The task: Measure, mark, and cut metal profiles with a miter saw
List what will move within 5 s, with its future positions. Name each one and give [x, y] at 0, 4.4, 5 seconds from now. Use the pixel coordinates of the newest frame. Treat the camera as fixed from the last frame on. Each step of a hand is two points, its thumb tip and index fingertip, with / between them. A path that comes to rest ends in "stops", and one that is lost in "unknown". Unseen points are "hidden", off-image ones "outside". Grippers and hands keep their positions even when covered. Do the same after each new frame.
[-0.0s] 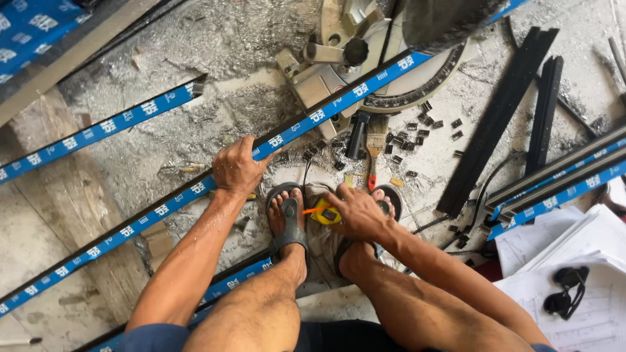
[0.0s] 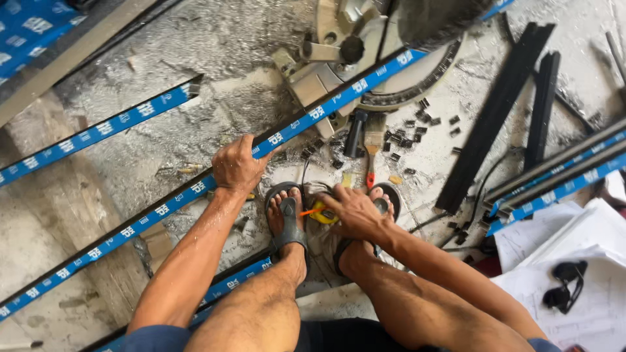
long black metal profile with blue film: [264, 146] [363, 71] [363, 71]
yellow tape measure: [325, 212] [306, 168] [299, 169]
orange pencil: [309, 212] outside outside
right hand: [333, 226]/[321, 199] outside outside

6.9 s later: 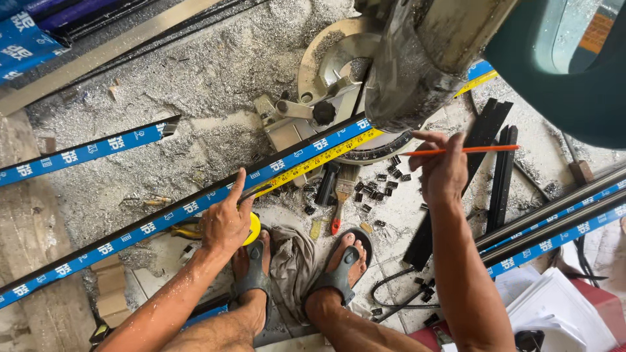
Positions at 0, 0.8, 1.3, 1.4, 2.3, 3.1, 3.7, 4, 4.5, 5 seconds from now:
long black metal profile with blue film: [249, 178] [251, 178] [252, 175] [252, 175] [256, 174] [256, 173] [264, 170] [271, 167] stops
yellow tape measure: [247, 228] [246, 228] [245, 227] [245, 227] [245, 228] [245, 228] [247, 229] [243, 247] [268, 260] [286, 263]
orange pencil: [462, 150] [363, 123] [364, 123] [365, 123] hidden [422, 113] [419, 116] [454, 165] [511, 191] [392, 236]
left hand: [250, 194]/[242, 169] [248, 195]/[244, 169] [248, 195]/[243, 169] [248, 195]/[243, 169] [247, 195]/[242, 170] [249, 195]/[243, 170] [248, 196]/[243, 169] [257, 217]/[259, 192] [296, 229]/[294, 235] [313, 232]/[311, 234]
right hand: [462, 134]/[416, 133] [365, 136]/[357, 133] [363, 134]/[356, 132] [363, 134]/[356, 133] [360, 129]/[358, 132] [358, 131]/[358, 134] [369, 121]/[366, 118] [441, 134]/[440, 128] [480, 150]/[475, 141] [353, 216]/[343, 212]

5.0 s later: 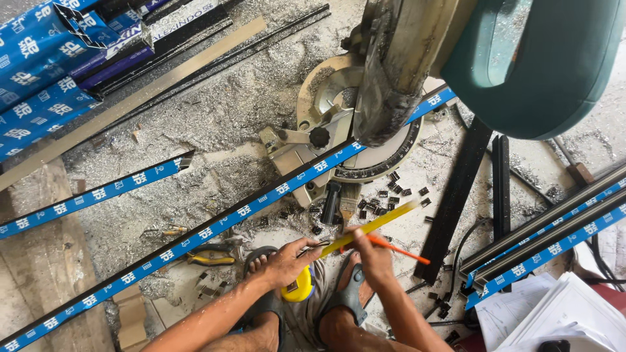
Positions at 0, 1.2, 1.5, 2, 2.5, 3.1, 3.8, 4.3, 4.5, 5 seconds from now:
long black metal profile with blue film: [256, 202] [257, 198] [263, 196] [257, 187] [254, 174] [226, 193] [219, 201] [205, 206] [205, 205] [216, 201]
yellow tape measure: [296, 284] [315, 277] stops
orange pencil: [396, 249] [332, 291] [333, 290] [338, 291] [308, 264] stops
teal and beige miter saw: [421, 68] [421, 68] [421, 68] [421, 68] [421, 68] [421, 68] [400, 83] [380, 90] [379, 90] [385, 97]
left hand: [320, 250]/[319, 253] [271, 182]/[259, 185] [296, 176]/[277, 179] [298, 177]/[271, 163] [299, 164]/[268, 148] [293, 166]/[271, 147] [295, 162]/[276, 152] [289, 165]/[269, 137] [290, 165]/[269, 137] [298, 162]/[278, 152]
right hand: [357, 232]/[348, 229] [315, 268]/[317, 251] [316, 268]/[318, 250] [320, 264]/[321, 250] [337, 265]/[330, 238] [482, 226]/[478, 202] [410, 163]/[487, 81] [386, 184]/[431, 148] [387, 186]/[433, 149] [395, 192]/[450, 160]

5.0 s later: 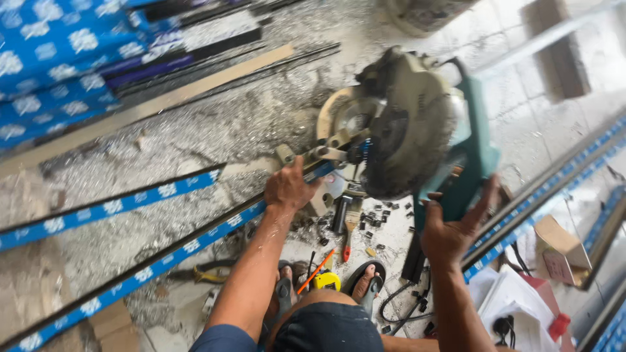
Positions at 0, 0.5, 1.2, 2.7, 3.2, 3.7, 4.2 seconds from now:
long black metal profile with blue film: [245, 212] [277, 198] [256, 207] [258, 206] [247, 209] [234, 215] [242, 213]
teal and beige miter saw: [416, 127] [447, 126] [463, 104] [460, 104] [435, 123] [412, 126] [423, 128]
right hand: [435, 200]/[495, 176] [490, 155]/[581, 102] [391, 170]/[372, 152] [575, 77]/[611, 51] [479, 167]/[550, 116] [439, 192]/[498, 166] [444, 196]/[505, 171]

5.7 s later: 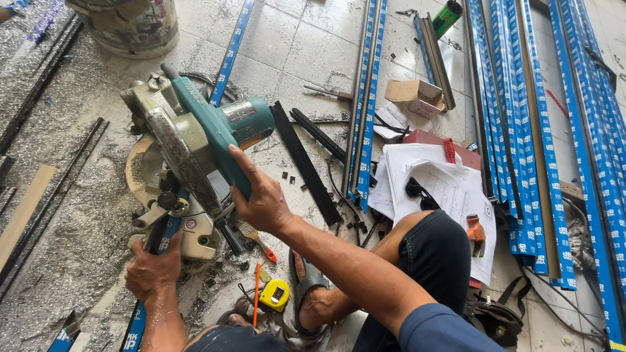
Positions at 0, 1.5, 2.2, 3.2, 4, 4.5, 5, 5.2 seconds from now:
long black metal profile with blue film: [156, 269] [132, 322] [134, 319] [154, 260] [148, 275] [145, 284] outside outside
shorter black metal profile with blue film: hidden hidden hidden [266, 61] [373, 78] [363, 139] stops
teal and beige miter saw: [191, 142] [202, 156] [181, 130] [168, 121] stops
right hand: [235, 187]/[235, 149] [237, 201]/[247, 174] [192, 79]/[190, 82] [252, 125]/[261, 125] [360, 150]/[367, 145] [353, 153]/[379, 142] [186, 223]/[162, 194] [153, 221]/[153, 207]

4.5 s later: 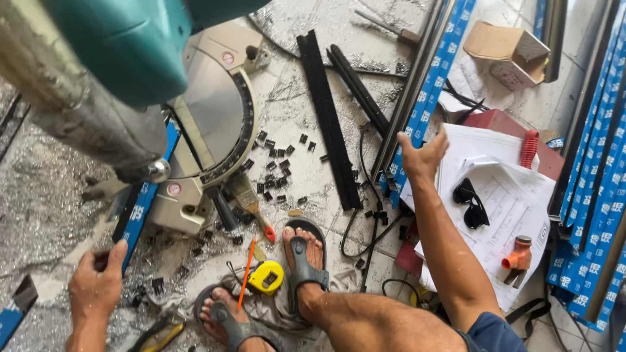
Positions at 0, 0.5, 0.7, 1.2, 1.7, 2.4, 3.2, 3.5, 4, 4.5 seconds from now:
long black metal profile with blue film: [119, 249] [71, 342] outside outside outside outside [75, 322] [75, 312] [84, 299] [78, 311]
left hand: [120, 241]/[114, 256] [110, 240]/[117, 256] [112, 237]/[118, 252] [160, 261]/[142, 271] [147, 266]/[139, 270] [145, 266]/[146, 278] [146, 222]/[116, 216] [140, 221]/[109, 218] [141, 213]/[109, 219] [143, 219]/[107, 216]
right hand: [401, 134]/[441, 124] [152, 217]/[119, 172] [114, 197]/[117, 177] [149, 258]/[132, 243] [153, 260]/[152, 234] [115, 252]/[123, 252] [155, 212]/[144, 194] [165, 211]/[151, 192] [174, 207]/[160, 182] [150, 194]/[124, 179]

